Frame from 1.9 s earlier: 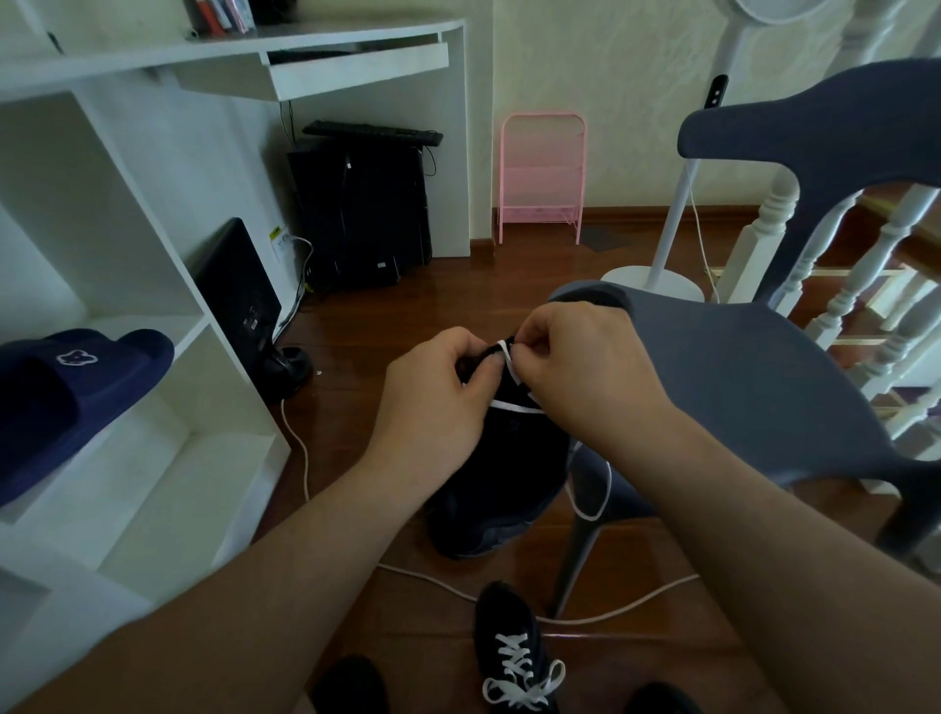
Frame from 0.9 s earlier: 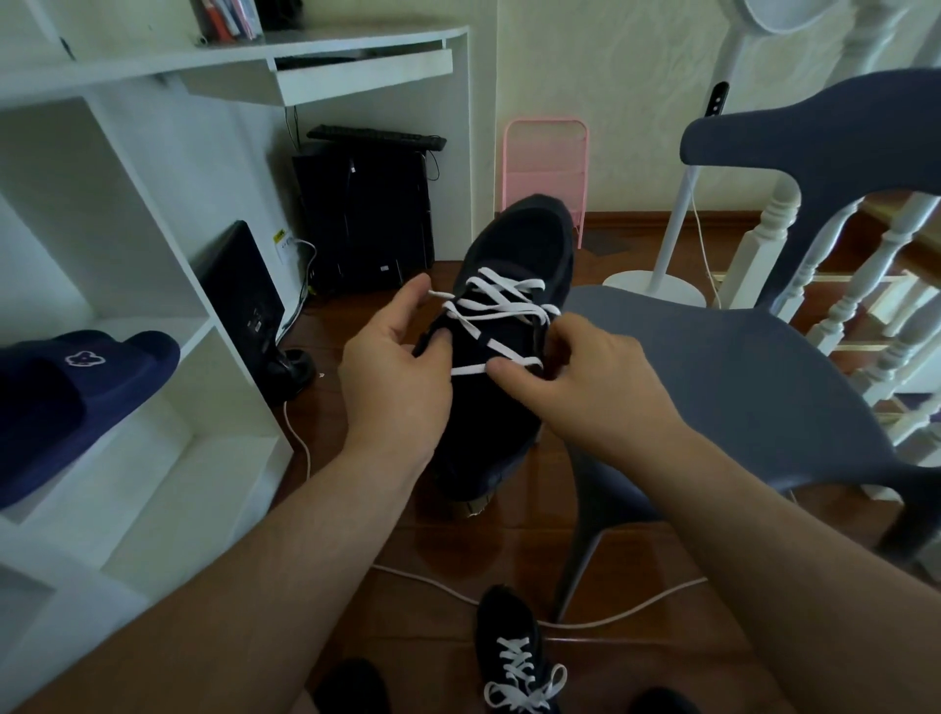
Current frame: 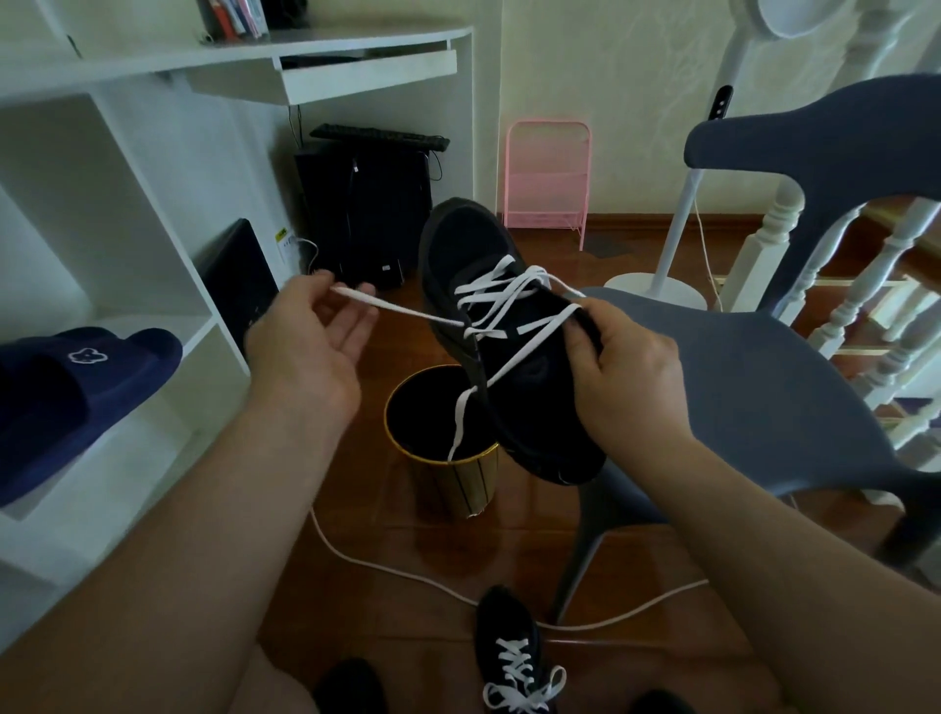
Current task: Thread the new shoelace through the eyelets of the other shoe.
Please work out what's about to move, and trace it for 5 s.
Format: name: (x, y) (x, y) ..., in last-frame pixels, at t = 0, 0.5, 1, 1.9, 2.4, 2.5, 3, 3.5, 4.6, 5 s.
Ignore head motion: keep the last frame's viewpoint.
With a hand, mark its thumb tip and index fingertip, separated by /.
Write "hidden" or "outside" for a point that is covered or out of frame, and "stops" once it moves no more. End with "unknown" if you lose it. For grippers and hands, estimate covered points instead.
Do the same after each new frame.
black sneaker: (515, 339) (515, 338) (531, 340) (520, 346) (546, 337) (545, 335) (530, 424) stops
white shoelace: (507, 302) (505, 301) (520, 303) (508, 307) (528, 301) (528, 297) (521, 376) (517, 377) stops
left hand: (332, 284)/(335, 280) (452, 337)/(440, 317) (440, 332)/(438, 325) (467, 340)/(468, 349) (429, 447)/(413, 473) (439, 426)/(416, 447) (505, 329)/(509, 300) (500, 333)/(507, 325) (507, 333)/(491, 314) (499, 344)/(494, 296)
right hand: (576, 317)/(563, 305) (580, 310)/(566, 295) (598, 307)/(583, 298) (582, 307)/(568, 293) (623, 293)/(607, 285) (616, 296)/(599, 287) (542, 349)/(521, 339) (533, 346)/(506, 335) (541, 347)/(512, 333) (534, 344)/(509, 333)

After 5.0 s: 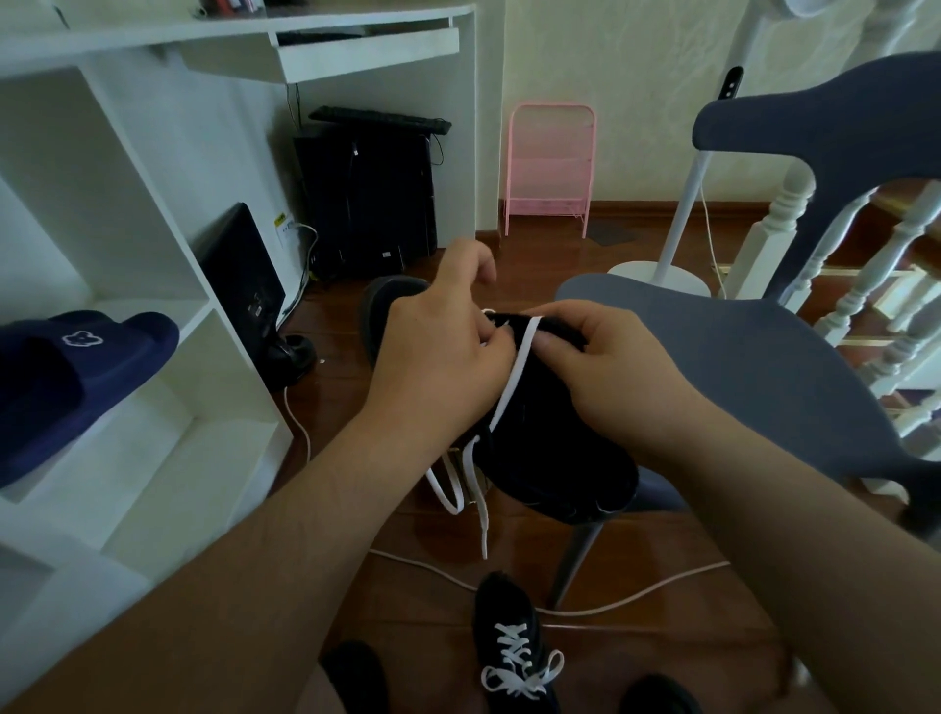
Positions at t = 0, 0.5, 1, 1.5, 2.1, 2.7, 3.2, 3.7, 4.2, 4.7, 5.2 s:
black sneaker: (529, 406) (532, 409) (530, 333) (508, 310) (475, 306) (483, 316) (496, 330) (479, 343) (488, 392) (505, 403) (518, 393)
white shoelace: (516, 368) (516, 354) (535, 277) (512, 281) (480, 273) (491, 290) (504, 303) (491, 307) (507, 342) (517, 359) (523, 337)
left hand: (499, 327)/(494, 277) (496, 312)/(500, 278) (532, 352)/(479, 329) (452, 342)/(446, 306) (415, 329)/(413, 294) (415, 326)/(419, 299) (431, 335)/(436, 311) (418, 338)/(420, 314) (448, 356)/(454, 331) (454, 380)/(476, 330) (466, 374)/(487, 325)
right hand: (536, 328)/(510, 315) (551, 323)/(529, 318) (598, 296)/(573, 279) (564, 290)/(548, 297) (678, 264)/(652, 254) (587, 324)/(594, 336) (547, 326)/(548, 346) (598, 335)/(611, 338) (541, 332)/(528, 310) (532, 383)/(531, 383) (548, 345)/(549, 351)

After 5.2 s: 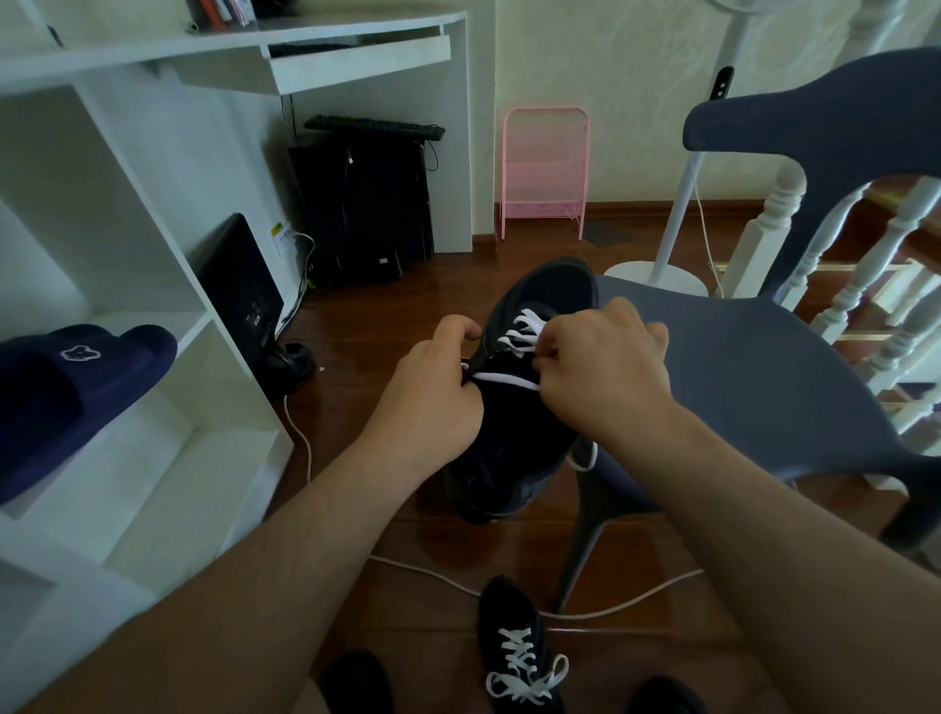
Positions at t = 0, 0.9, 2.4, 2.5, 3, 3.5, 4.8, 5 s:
black sneaker: (515, 397) (521, 370) (533, 399) (533, 396) (556, 409) (556, 401) (525, 330) (538, 337)
white shoelace: (518, 342) (524, 312) (512, 340) (510, 337) (514, 354) (518, 353) (525, 288) (535, 292)
left hand: (462, 379)/(482, 330) (476, 371)/(491, 307) (485, 357)/(508, 354) (483, 352)/(501, 348) (512, 361)/(515, 357) (532, 375)/(514, 348) (494, 348)/(470, 283) (503, 327)/(491, 299)
right hand: (543, 350)/(545, 355) (542, 351)/(513, 334) (521, 330)/(510, 331) (529, 327)/(511, 321) (528, 337)/(524, 327) (524, 337)/(537, 310) (563, 322)/(584, 330) (596, 304)/(610, 325)

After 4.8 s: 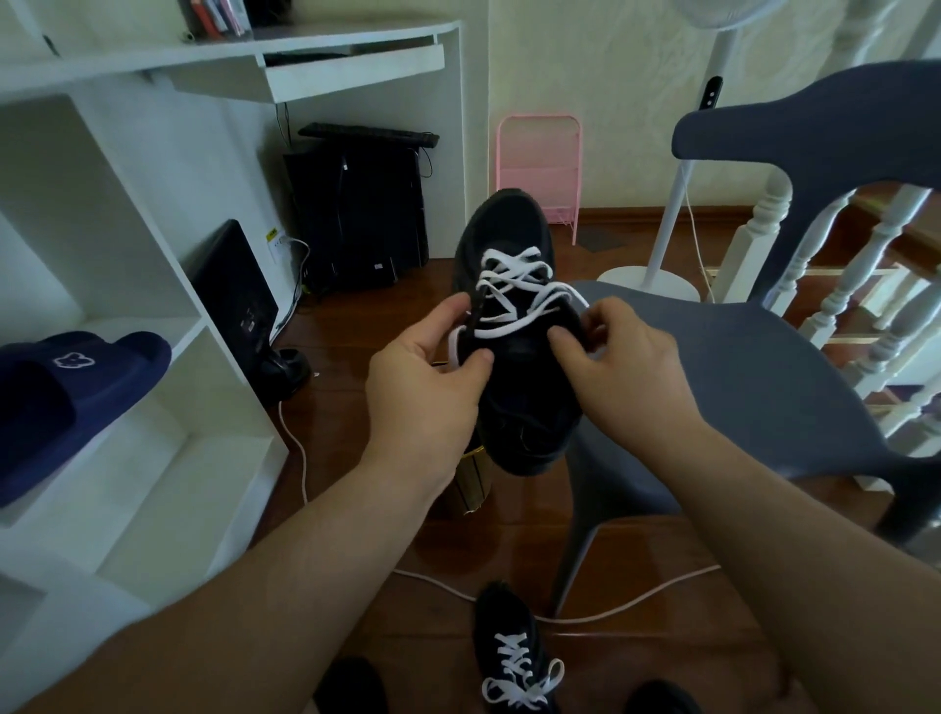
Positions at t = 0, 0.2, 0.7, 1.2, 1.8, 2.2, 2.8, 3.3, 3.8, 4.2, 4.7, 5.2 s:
black sneaker: (518, 336) (531, 343) (541, 335) (536, 340) (534, 350) (510, 436) (514, 448) (509, 461) (501, 455) (508, 463) (519, 465) (525, 362)
white shoelace: (518, 294) (527, 299) (534, 288) (526, 295) (517, 306) (453, 381) (477, 399) (466, 415) (421, 502) (445, 460) (456, 451) (514, 303)
left hand: (488, 354)/(463, 290) (496, 333)/(485, 306) (409, 322)/(412, 326) (470, 330)/(482, 372) (353, 339)/(372, 280) (431, 294)/(412, 252) (513, 333)/(485, 297) (499, 363)/(511, 343) (508, 372)/(509, 308) (514, 414)/(510, 339) (522, 399)/(479, 351) (492, 367)/(477, 378)
right hand: (555, 328)/(575, 336) (588, 311)/(601, 331) (606, 302)/(611, 323) (598, 308)/(607, 328) (597, 301)/(583, 309) (533, 362)/(530, 356) (526, 362)/(503, 378) (526, 374)/(502, 386) (525, 389)/(513, 375) (518, 399)/(496, 349) (528, 389)/(503, 375) (576, 329)/(569, 301)

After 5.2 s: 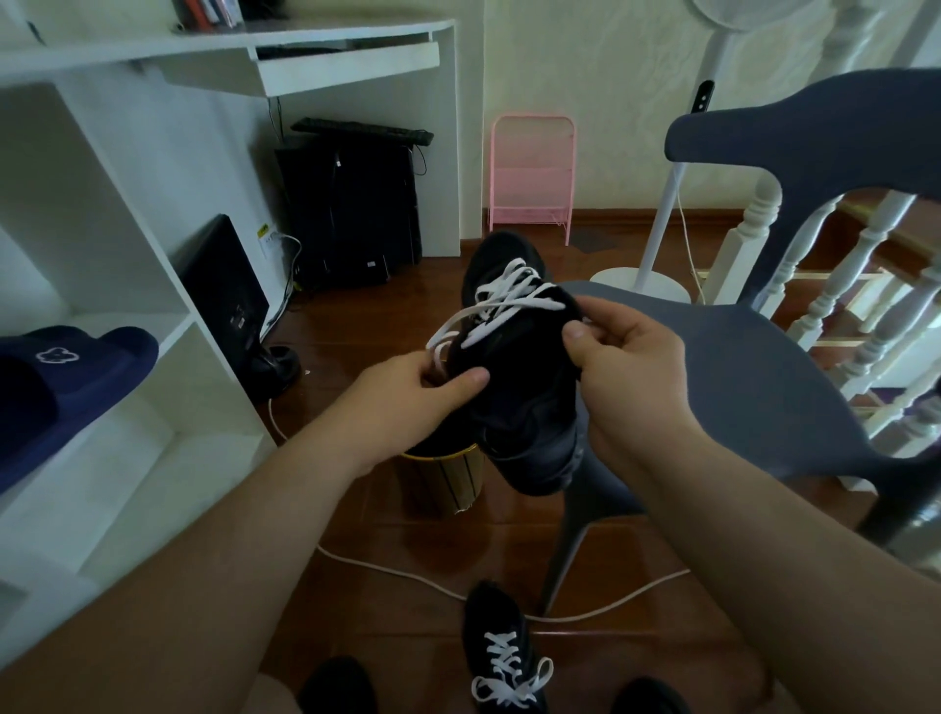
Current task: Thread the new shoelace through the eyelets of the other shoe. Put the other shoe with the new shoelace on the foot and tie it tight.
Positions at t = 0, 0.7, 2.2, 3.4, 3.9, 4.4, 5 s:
black sneaker: (518, 361) (462, 344) (407, 485) (387, 581) stops
white shoelace: (507, 302) (467, 299) (402, 439) (393, 581) stops
left hand: (484, 366)/(469, 376) (413, 338)/(410, 361) (368, 424)/(351, 444) (344, 588)/(345, 595) (386, 558)/(394, 554) (387, 552)/(387, 555) (369, 577)/(377, 569)
right hand: (569, 329)/(562, 301) (620, 298)/(606, 302) (437, 452)/(449, 466) (450, 593)/(463, 593) (419, 558)/(407, 552) (423, 565)/(415, 564) (415, 571)/(414, 565)

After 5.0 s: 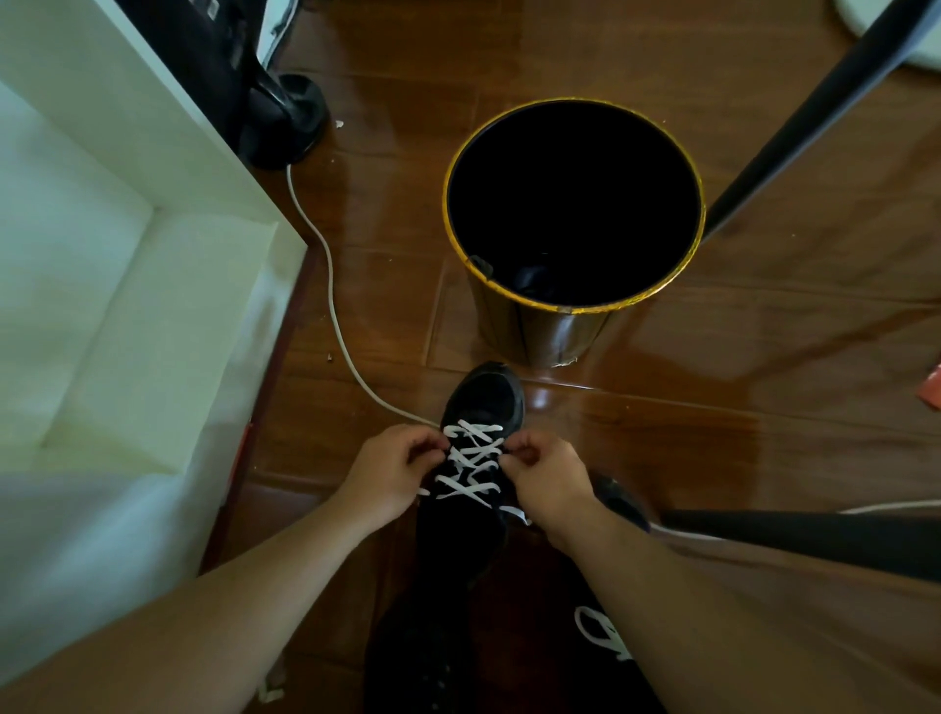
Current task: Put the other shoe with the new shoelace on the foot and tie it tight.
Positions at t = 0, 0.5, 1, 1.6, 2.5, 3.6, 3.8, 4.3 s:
black sneaker: (470, 474) (470, 474) (470, 474) (470, 474) (470, 474) (470, 474) (470, 474) (468, 497)
white shoelace: (470, 464) (472, 463) (462, 462) (460, 460) (463, 455) (465, 459) (468, 457) (465, 483)
left hand: (439, 453)/(450, 445) (441, 452)/(439, 460) (437, 436)/(437, 446) (435, 459)/(443, 448) (434, 441)/(443, 449) (435, 483)/(450, 478) (433, 473)/(447, 473) (441, 509)/(446, 503)
right hand: (504, 456)/(503, 450) (521, 468)/(513, 458) (498, 451)/(494, 451) (481, 461)/(470, 448) (497, 460)/(488, 465) (485, 485)/(476, 480) (501, 475)/(490, 477) (510, 501)/(482, 483)

